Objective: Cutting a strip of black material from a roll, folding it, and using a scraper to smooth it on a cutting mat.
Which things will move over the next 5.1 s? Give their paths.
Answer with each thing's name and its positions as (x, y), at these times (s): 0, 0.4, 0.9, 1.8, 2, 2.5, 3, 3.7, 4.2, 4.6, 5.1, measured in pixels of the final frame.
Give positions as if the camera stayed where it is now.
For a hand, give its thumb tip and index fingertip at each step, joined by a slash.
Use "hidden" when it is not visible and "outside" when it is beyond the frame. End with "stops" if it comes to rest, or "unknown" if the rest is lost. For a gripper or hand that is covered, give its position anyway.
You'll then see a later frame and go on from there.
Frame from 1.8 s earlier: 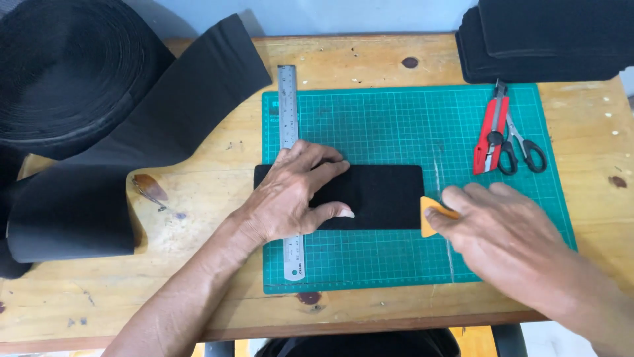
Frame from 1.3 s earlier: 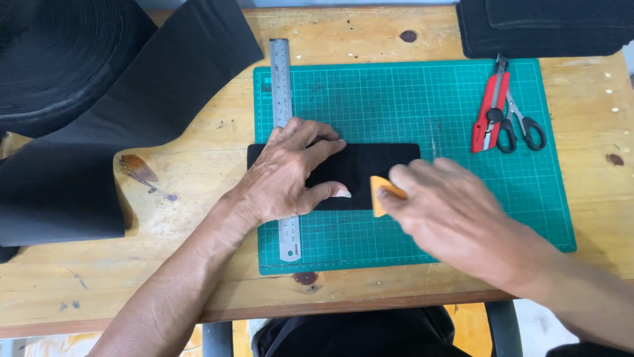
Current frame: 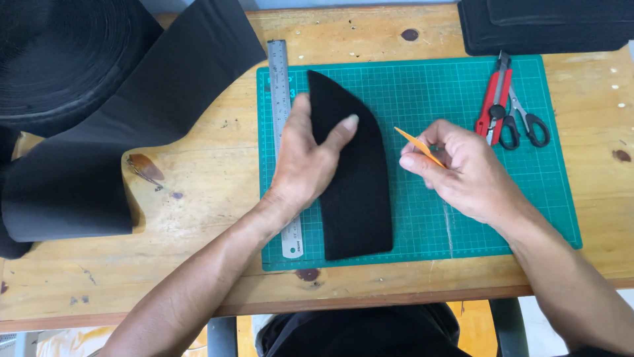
black rectangular fabric piece: (353, 171) (358, 147) (354, 174) (349, 176) (355, 168) (354, 164) (335, 153) (346, 158) (338, 154) stops
orange plastic scraper: (430, 154) (427, 153) (347, 130) (346, 148) (405, 164) (384, 170) (342, 168) (361, 179) (382, 157) (342, 134) (393, 141)
left hand: (353, 117)/(303, 93) (317, 89)/(283, 75) (311, 165)/(305, 140) (310, 162)/(300, 137) (312, 162)/(302, 137) (312, 162)/(302, 138) (310, 162)/(300, 138) (310, 162)/(301, 139) (320, 149)/(290, 130) (326, 157)/(284, 127) (326, 156)/(285, 127)
right hand: (402, 158)/(416, 162) (407, 162)/(407, 160) (360, 144)/(351, 130) (366, 151)/(359, 153) (437, 175)/(416, 174) (407, 181)/(405, 182) (357, 188)/(349, 181) (371, 193)/(365, 189) (414, 168)/(396, 164) (358, 132)/(358, 136) (432, 151)/(425, 152)

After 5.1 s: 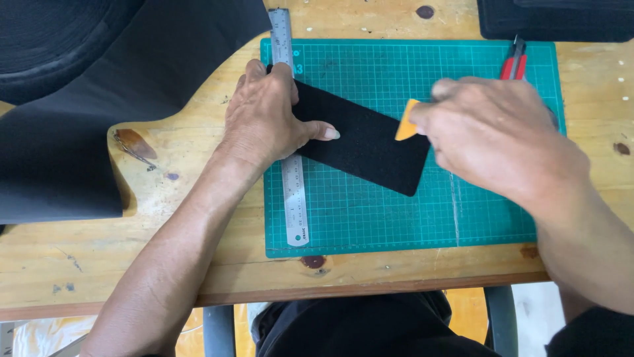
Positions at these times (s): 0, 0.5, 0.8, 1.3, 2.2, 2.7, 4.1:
black rectangular fabric piece: (349, 132) (350, 133) (344, 128) (349, 133) (346, 116) (348, 132) (349, 129)
orange plastic scraper: (410, 120) (437, 156) (361, 136) (428, 158) (340, 140) (395, 167) (410, 119)
right hand: (452, 132)/(443, 133) (475, 171)/(454, 171) (382, 148)/(367, 140) (464, 176)/(435, 166) (356, 150)/(343, 146) (417, 179)/(404, 171) (439, 133)/(430, 134)

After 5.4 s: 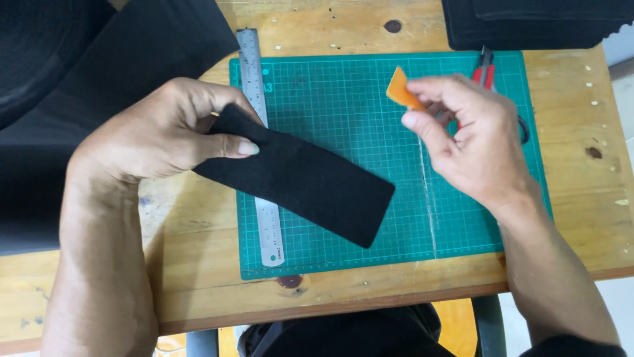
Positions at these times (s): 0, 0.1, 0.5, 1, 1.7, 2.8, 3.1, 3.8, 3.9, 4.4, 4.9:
black rectangular fabric piece: (295, 177) (296, 190) (300, 216) (321, 207) (323, 204) (326, 59) (347, 51) (346, 55) (344, 42) (354, 39) (357, 43)
orange plastic scraper: (412, 99) (397, 125) (390, 137) (372, 119) (365, 14) (403, 113) stops
left hand: (254, 151)/(262, 140) (255, 162)/(265, 150) (267, 171)/(272, 166) (283, 155)/(295, 145) (288, 152)/(291, 146) (222, 55)/(215, 65) (211, 66)/(221, 74) (216, 50)/(215, 68) (204, 50)/(204, 60) (228, 45)/(172, 4) (240, 54)/(222, 15)
right hand: (406, 113)/(406, 88) (385, 139)/(386, 110) (380, 146)/(381, 124) (372, 129)/(365, 121) (386, 20)/(394, 20) (459, 81)/(427, 75) (450, 117)/(447, 76) (482, 81)/(459, 67) (461, 100)/(453, 66) (462, 62)/(519, 10) (457, 64)/(482, 22)

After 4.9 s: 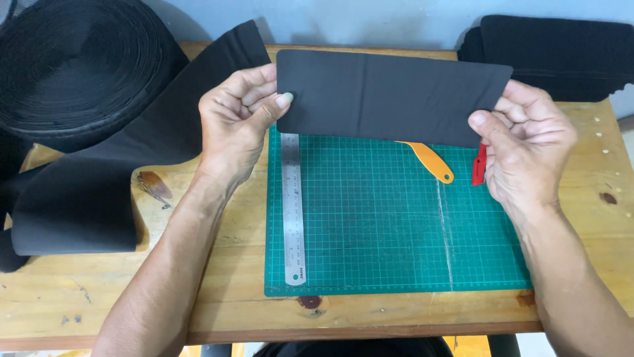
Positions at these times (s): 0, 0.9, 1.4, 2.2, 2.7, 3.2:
black rectangular fabric piece: (388, 97) (475, 64) (599, 58) (582, 47) (566, 42) (557, 49)
left hand: (288, 99)/(278, 69) (343, 117)/(347, 111) (506, 58)/(467, 44) (511, 39)/(491, 35) (513, 78)/(502, 36) (424, 85)/(406, 30)
right hand: (472, 115)/(493, 83) (625, 88)/(568, 83) outside outside (630, 45)/(633, 31) (583, 81)/(611, 59)

